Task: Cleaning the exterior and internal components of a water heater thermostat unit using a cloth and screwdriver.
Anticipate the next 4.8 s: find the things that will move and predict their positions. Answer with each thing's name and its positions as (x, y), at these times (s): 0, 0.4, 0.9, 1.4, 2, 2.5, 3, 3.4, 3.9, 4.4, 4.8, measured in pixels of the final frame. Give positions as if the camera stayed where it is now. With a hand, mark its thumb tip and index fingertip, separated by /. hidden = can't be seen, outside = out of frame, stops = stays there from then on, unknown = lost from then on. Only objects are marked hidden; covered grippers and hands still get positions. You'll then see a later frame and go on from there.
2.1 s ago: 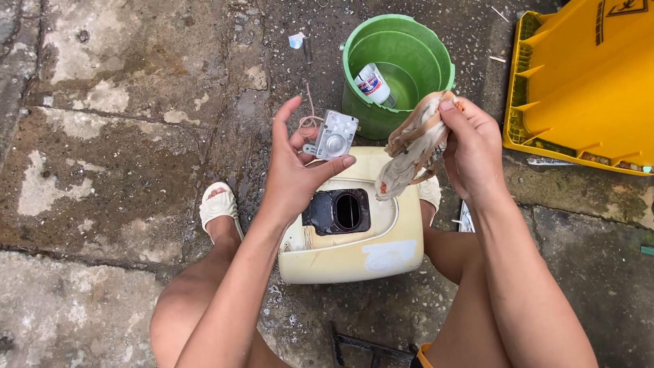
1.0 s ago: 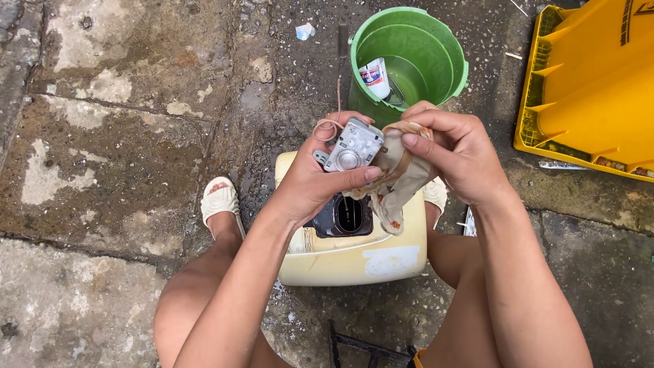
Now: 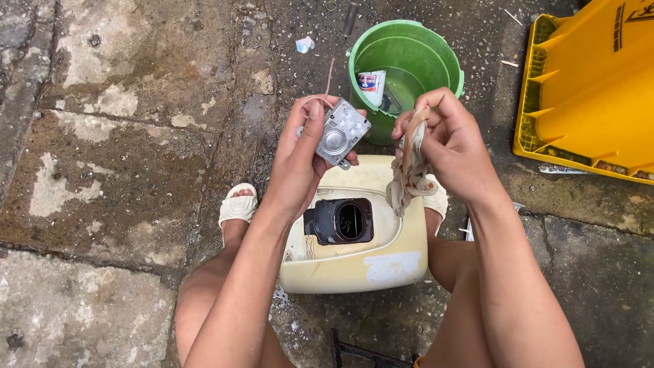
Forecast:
silver metal thermostat with copper probe: (340, 133) (361, 155) (351, 133) (333, 125) (367, 137) (364, 143) (359, 146) (354, 146) stops
stained beige cloth: (411, 164) (396, 148) (386, 154) (412, 139) (407, 169) (382, 163) (378, 157) (375, 150) (372, 150) (364, 145) (370, 141)
left hand: (320, 108)/(336, 104) (390, 171)/(360, 126) (373, 147)/(346, 103) (366, 140)/(335, 102) (342, 112)/(376, 104) (352, 121)/(373, 119) (344, 124)/(368, 123) (340, 124)/(363, 124) (336, 123)/(359, 125) (333, 127)/(355, 132) (331, 127)/(356, 131)
right hand: (406, 122)/(417, 116) (399, 142)/(394, 121) (389, 142)/(393, 126) (452, 104)/(457, 87) (406, 140)/(402, 82) (380, 133)/(376, 114) (372, 133)/(365, 115) (370, 128)/(360, 119) (367, 132)/(356, 120) (364, 133)/(355, 126) (372, 124)/(352, 130)

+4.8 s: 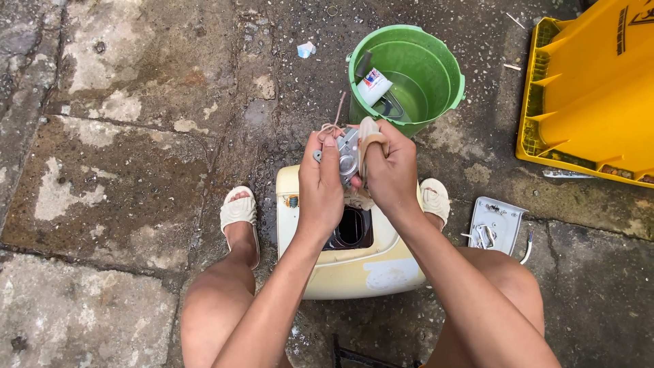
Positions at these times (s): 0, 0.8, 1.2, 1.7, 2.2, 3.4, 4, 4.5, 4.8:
silver metal thermostat with copper probe: (347, 154) (347, 147) (340, 147) (339, 142) (332, 137) (341, 141) (330, 129) (336, 129) (337, 130)
stained beige cloth: (368, 148) (372, 146) (363, 167) (360, 176) (366, 173) (384, 176) (380, 165) (369, 164) (370, 162)
left hand: (328, 135)/(353, 139) (318, 129)/(350, 132) (309, 127)/(342, 131) (304, 126)/(335, 128) (294, 121)/(326, 122) (366, 165)/(332, 124) (351, 146)/(321, 110) (350, 142)/(325, 105) (349, 142)/(323, 105)
right hand: (369, 131)/(350, 137) (367, 138)/(347, 123) (357, 147)/(347, 120) (356, 153)/(344, 116) (377, 137)/(373, 115) (400, 146)/(399, 127) (414, 131)/(426, 116) (400, 133)/(429, 129) (402, 137)/(429, 132)

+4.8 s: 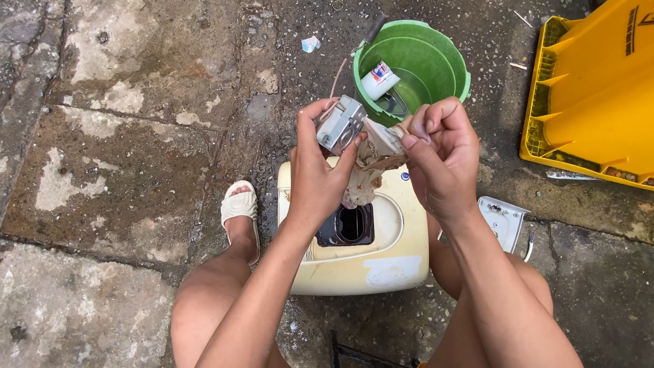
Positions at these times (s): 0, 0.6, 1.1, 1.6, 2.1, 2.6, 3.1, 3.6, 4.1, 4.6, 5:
silver metal thermostat with copper probe: (340, 125) (347, 132) (336, 127) (352, 127) (354, 126) (339, 123) (338, 123) (335, 132) (363, 126) (355, 125) (366, 127)
stained beige cloth: (373, 158) (376, 162) (380, 159) (388, 159) (381, 171) (364, 171) (358, 175) (348, 183) (378, 177) (358, 201) (350, 202)
orange and blue screwdriver: hidden hidden hidden hidden hidden hidden (510, 274) (492, 271) (540, 315) (413, 201) (400, 181)
left hand: (352, 138)/(326, 99) (359, 149)/(342, 113) (357, 144)/(335, 105) (375, 152)/(345, 108) (374, 152)/(348, 106) (363, 147)/(337, 101) (357, 138)/(338, 108) (347, 141)/(335, 119) (378, 139)/(358, 109) (373, 141)/(354, 101) (373, 144)/(363, 96)
right hand: (405, 133)/(433, 129) (410, 129)/(435, 123) (422, 124)/(445, 114) (423, 126)/(445, 112) (405, 131)/(427, 112) (468, 147)/(479, 128) (502, 305)/(505, 301) (502, 281)/(496, 268) (538, 323)/(537, 315) (426, 213)/(414, 199) (408, 187)/(391, 178)

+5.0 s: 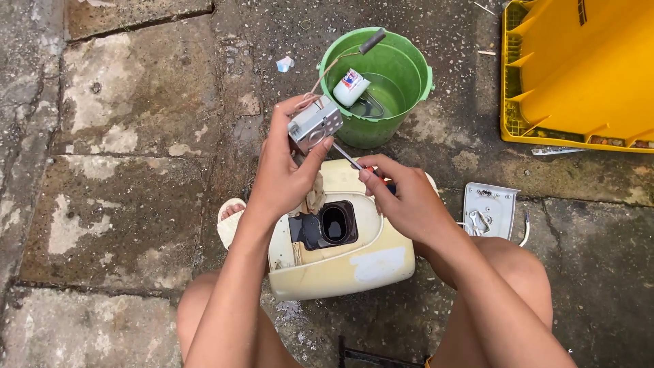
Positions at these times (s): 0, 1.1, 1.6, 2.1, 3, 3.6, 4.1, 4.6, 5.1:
silver metal thermostat with copper probe: (315, 124) (293, 130) (260, 116) (275, 127) (263, 127) (277, 125) (284, 127) stops
stained beige cloth: (312, 194) (317, 179) (312, 158) (311, 169) (307, 155) (303, 158) (310, 159) (309, 159) (305, 166)
orange and blue screwdriver: (366, 172) (352, 167) (347, 165) (341, 174) (357, 173) (360, 207) (365, 186) (364, 188) (351, 186)
left hand: (324, 138)/(307, 97) (305, 123)/(254, 88) (286, 114)/(251, 85) (307, 129)/(280, 89) (218, 105)/(279, 92) (259, 118)/(280, 97) (270, 122)/(286, 104) (266, 118)/(279, 100) (272, 125)/(287, 120)
right hand: (369, 175)/(354, 169) (348, 173)/(344, 167) (348, 174)/(342, 166) (339, 178)/(333, 169) (345, 172)/(336, 172) (344, 177)/(327, 180) (351, 178)/(332, 174) (346, 178)/(328, 170) (341, 185)/(326, 181)

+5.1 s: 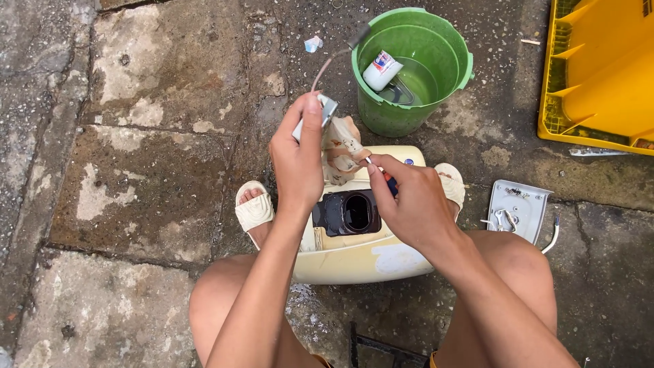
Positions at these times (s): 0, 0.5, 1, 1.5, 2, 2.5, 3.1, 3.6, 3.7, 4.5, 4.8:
silver metal thermostat with copper probe: (323, 110) (302, 125) (299, 128) (296, 125) (312, 113) (320, 124) (323, 121) (310, 124) (309, 122) (312, 127) (330, 134)
stained beige cloth: (341, 150) (338, 156) (334, 152) (335, 153) (332, 153) (340, 162) (341, 164) (350, 136) (349, 136) (358, 143) (373, 140)
orange and blue screwdriver: (384, 175) (392, 174) (381, 179) (388, 177) (384, 181) (394, 178) (392, 180) (385, 208) (386, 210) (410, 201) (418, 199)
left hand: (312, 105)/(325, 101) (316, 107)/(319, 102) (255, 93)/(318, 105) (250, 94)/(317, 97) (293, 104)/(315, 95) (298, 101)/(331, 120) (308, 103)/(332, 110) (265, 101)/(329, 96) (260, 95)/(330, 90) (346, 136)/(324, 99) (360, 144)/(329, 93)
right hand: (376, 173)/(360, 167) (377, 164)/(364, 160) (367, 166)/(350, 159) (372, 166)/(354, 158) (371, 174)/(352, 167) (383, 178)/(362, 172) (380, 178)/(364, 186) (370, 159)/(354, 173) (371, 160)/(355, 169) (391, 156)/(384, 178) (401, 155)/(393, 178)

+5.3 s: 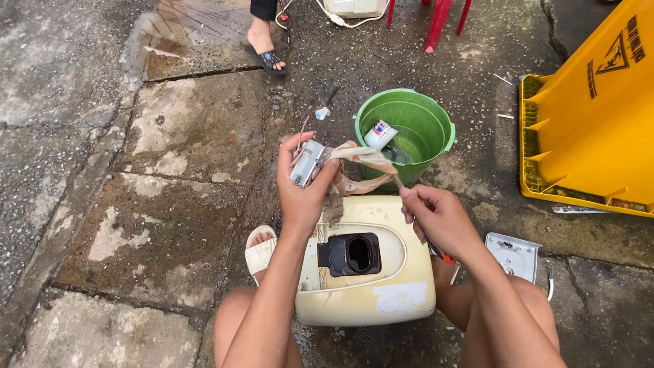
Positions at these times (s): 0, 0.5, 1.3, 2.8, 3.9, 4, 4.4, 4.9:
silver metal thermostat with copper probe: (309, 164) (310, 162) (358, 176) (332, 159) (333, 152) (335, 151) (347, 160) (334, 169)
stained beige cloth: (354, 172) (343, 179) (381, 197) (361, 204) (371, 195) (363, 199) (367, 206) (366, 198)
orange and blue screwdriver: (427, 237) (431, 205) (424, 173) (415, 192) (427, 183) (425, 181) (382, 197) (399, 199)
left hand: (329, 160)/(305, 136) (337, 159)/(314, 138) (379, 184)/(363, 150) (362, 163)/(349, 125) (350, 158)/(344, 124) (349, 157)/(344, 123) (355, 168)/(357, 131) (347, 175)/(345, 138)
right hand: (406, 196)/(404, 215) (405, 197)/(403, 206) (395, 172)/(399, 162) (393, 176)/(388, 181) (413, 170)/(410, 160) (416, 176)/(403, 167) (383, 203)/(377, 206) (395, 201)/(390, 206)

